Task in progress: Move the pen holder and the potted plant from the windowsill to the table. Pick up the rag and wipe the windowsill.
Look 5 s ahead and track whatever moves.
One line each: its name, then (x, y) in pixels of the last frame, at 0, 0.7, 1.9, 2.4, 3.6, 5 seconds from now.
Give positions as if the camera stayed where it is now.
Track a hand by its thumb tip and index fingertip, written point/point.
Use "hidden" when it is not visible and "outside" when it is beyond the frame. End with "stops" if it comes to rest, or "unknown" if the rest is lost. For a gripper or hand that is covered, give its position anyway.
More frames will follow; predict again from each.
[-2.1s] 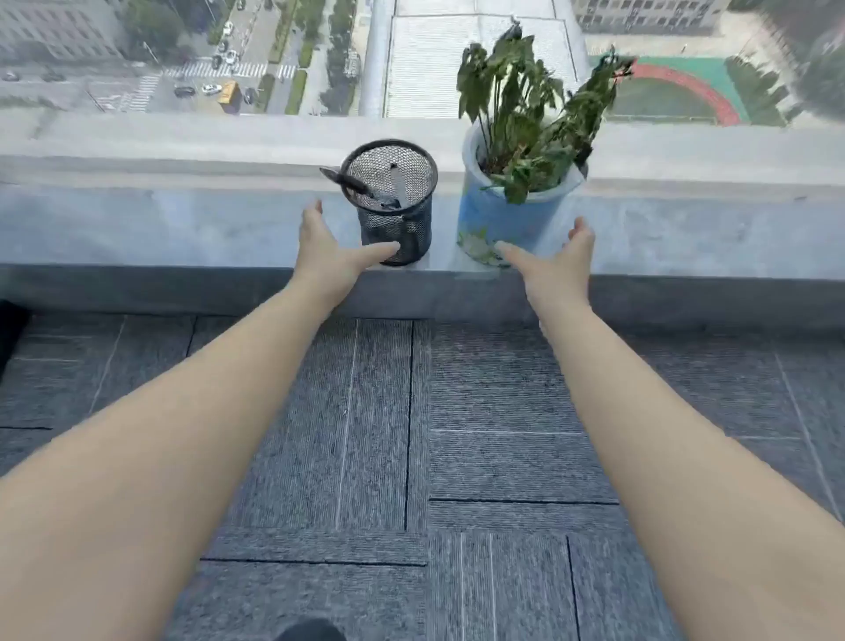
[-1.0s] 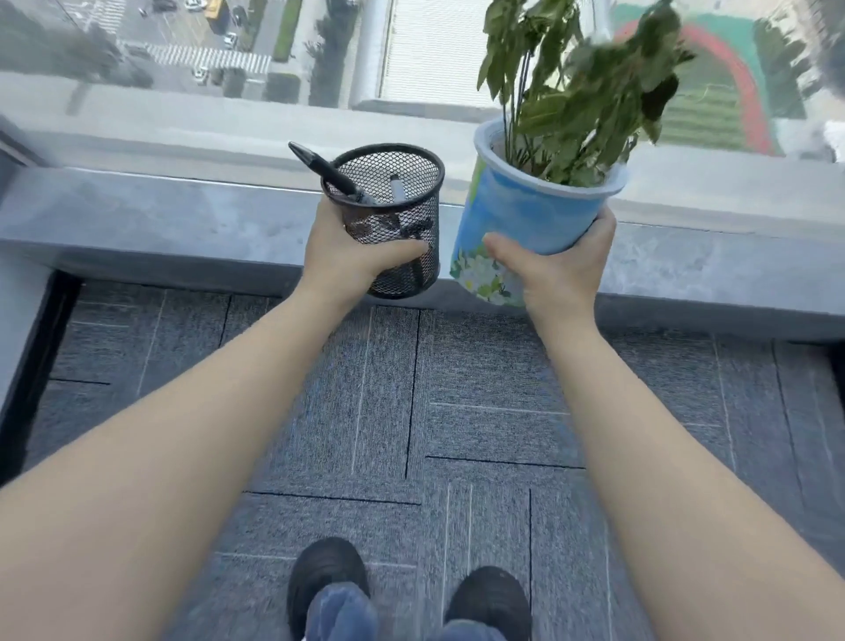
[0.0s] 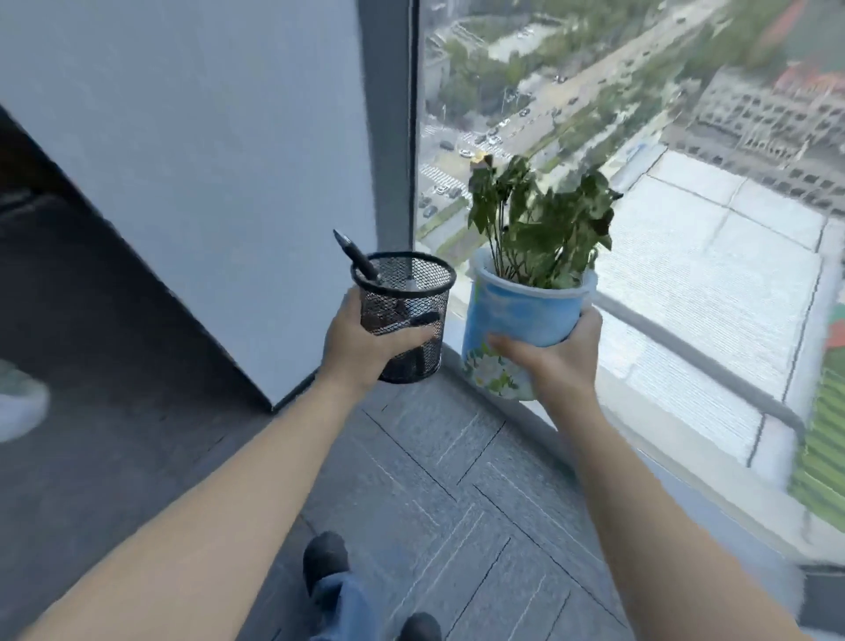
plant in blue pot: (526, 311) outside hidden hidden hidden hidden
right hand: (485, 339)/(549, 300) outside unknown

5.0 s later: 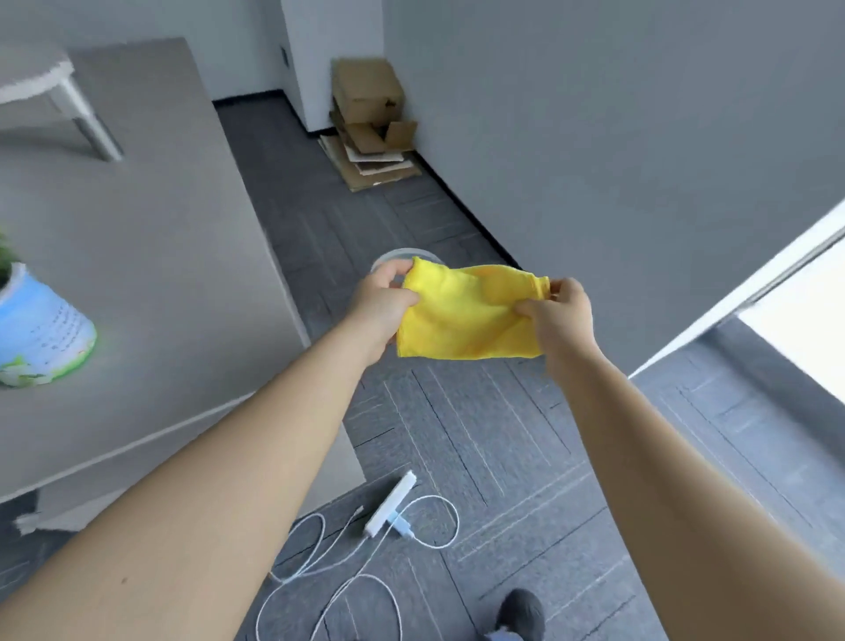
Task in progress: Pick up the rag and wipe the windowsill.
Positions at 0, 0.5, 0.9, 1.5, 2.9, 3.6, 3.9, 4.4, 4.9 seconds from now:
yellow rag: (471, 312) outside outside outside (788, 358) (775, 352) (778, 351) (768, 343) (750, 326)
left hand: (413, 300)/(420, 262) outside outside outside (773, 339)/(777, 331) (743, 325)/(743, 317) (741, 324)/(741, 316) (743, 321)/(740, 315) (751, 316)/(743, 310)
right hand: (519, 305)/(530, 284) outside outside outside (812, 361)/(829, 358) (773, 340)/(779, 333) (770, 336)/(784, 333) (764, 332)/(770, 325) (745, 316)/(746, 307)

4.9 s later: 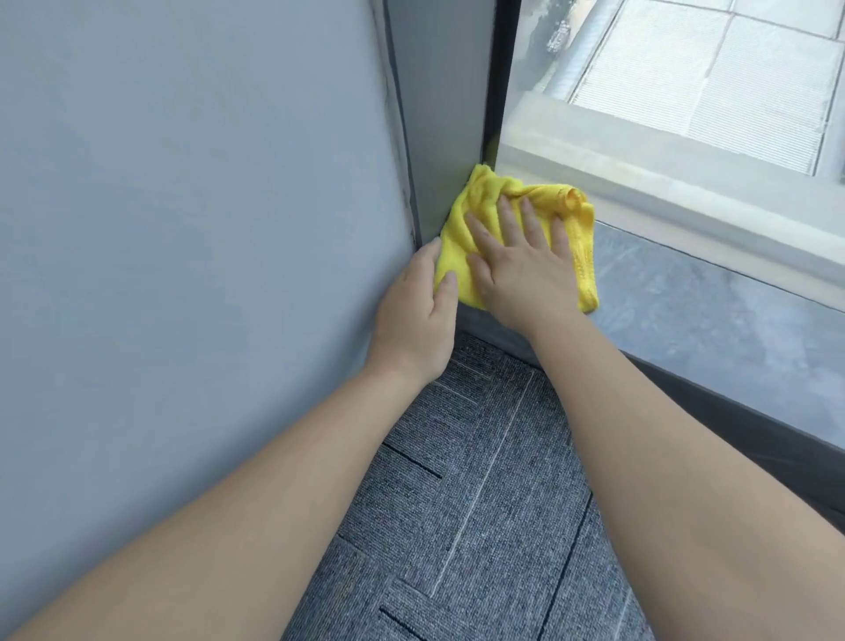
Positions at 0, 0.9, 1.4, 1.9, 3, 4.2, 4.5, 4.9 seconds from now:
yellow rag: (519, 241) (606, 290) (731, 322) (753, 371) outside outside outside outside
left hand: (455, 274)/(445, 239) (503, 267)/(499, 251) (563, 294)/(563, 269) (641, 299)/(625, 260) (759, 337)/(727, 300) outside outside outside
right hand: (468, 248)/(465, 204) (566, 295)/(564, 246) (671, 292)/(735, 272) (709, 381)/(723, 322) outside outside outside outside

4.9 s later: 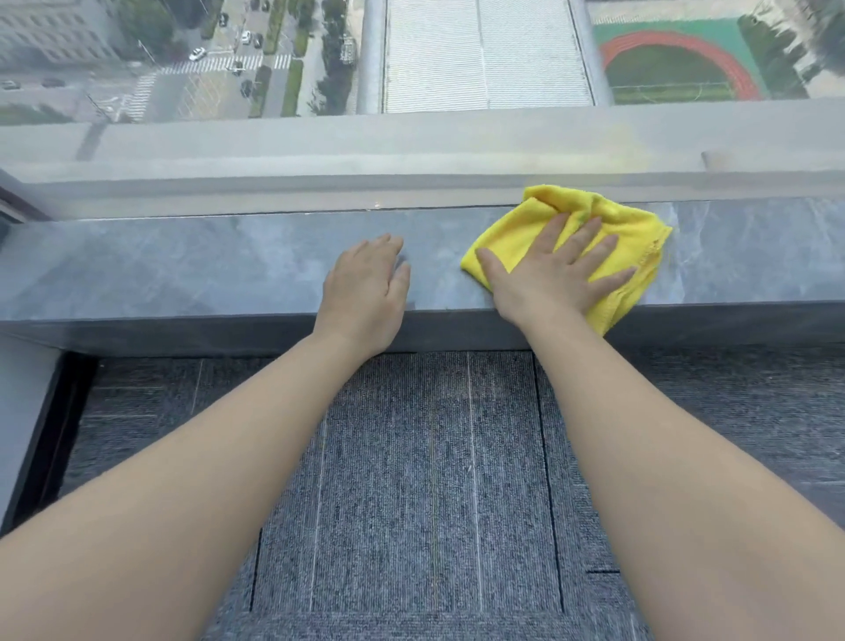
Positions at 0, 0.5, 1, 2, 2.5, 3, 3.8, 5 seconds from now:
yellow rag: (570, 254) (557, 271) (586, 253) (697, 245) outside (833, 251) outside outside
left hand: (404, 263)/(395, 239) (461, 261)/(451, 232) (479, 259)/(463, 232) (611, 226)/(579, 208) (699, 236)/(670, 210) (764, 251)/(705, 225) outside/(840, 214) outside
right hand: (482, 248)/(562, 211) (518, 285)/(517, 236) (524, 253)/(550, 208) (640, 247)/(663, 200) (796, 260)/(844, 217) (796, 272)/(777, 222) outside outside

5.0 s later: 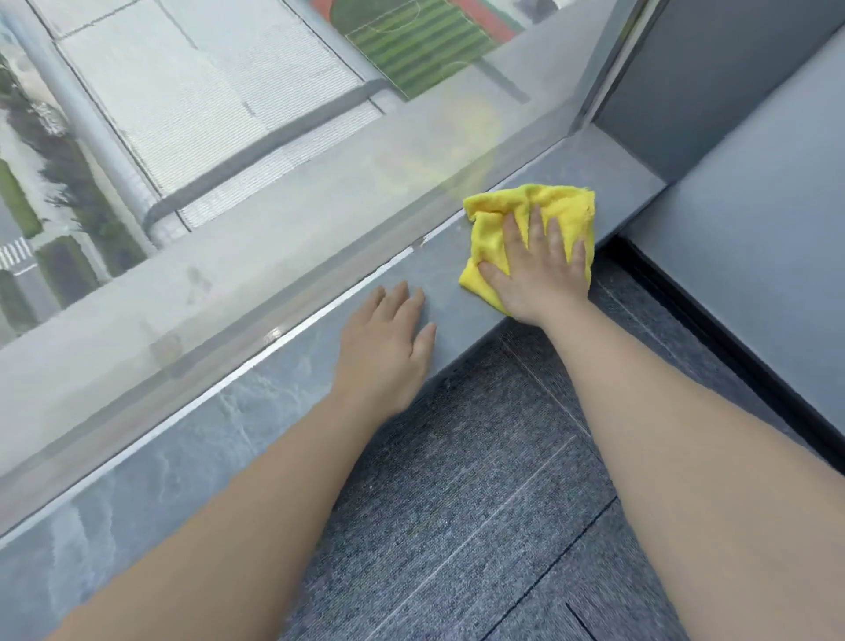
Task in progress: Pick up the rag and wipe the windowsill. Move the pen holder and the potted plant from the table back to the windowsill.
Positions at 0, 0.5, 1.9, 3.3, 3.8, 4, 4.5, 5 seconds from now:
yellow rag: (531, 244) (555, 217) (567, 236) hidden hidden hidden hidden hidden
left hand: (432, 318)/(419, 285) (465, 280)/(441, 250) (537, 250)/(509, 279) unknown
right hand: (483, 259)/(510, 211) (513, 237)/(528, 188) (554, 264)/(522, 234) unknown

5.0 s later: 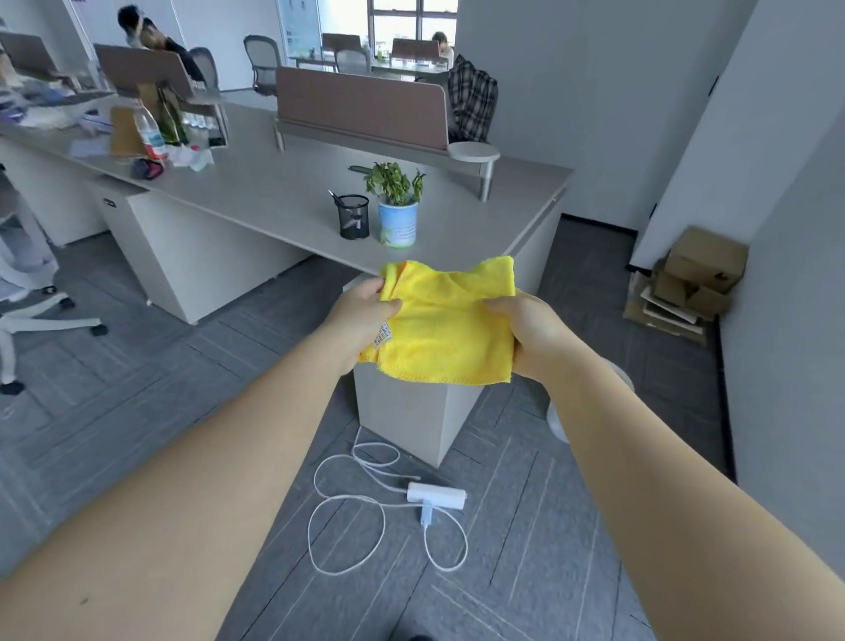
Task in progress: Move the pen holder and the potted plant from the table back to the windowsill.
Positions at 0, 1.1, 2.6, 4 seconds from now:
black mesh pen holder: (353, 217) (353, 217) (354, 215) (668, 443)
plant in blue pot: (397, 218) (397, 218) (397, 218) outside
yellow rag: (444, 322) (430, 268) (420, 256) hidden
left hand: (402, 298)/(400, 278) (410, 262)/(418, 252) (361, 217)/(357, 213) (681, 481)/(708, 435)
right hand: (482, 306)/(474, 289) (452, 274)/(452, 270) (381, 223)/(409, 220) (766, 559)/outside

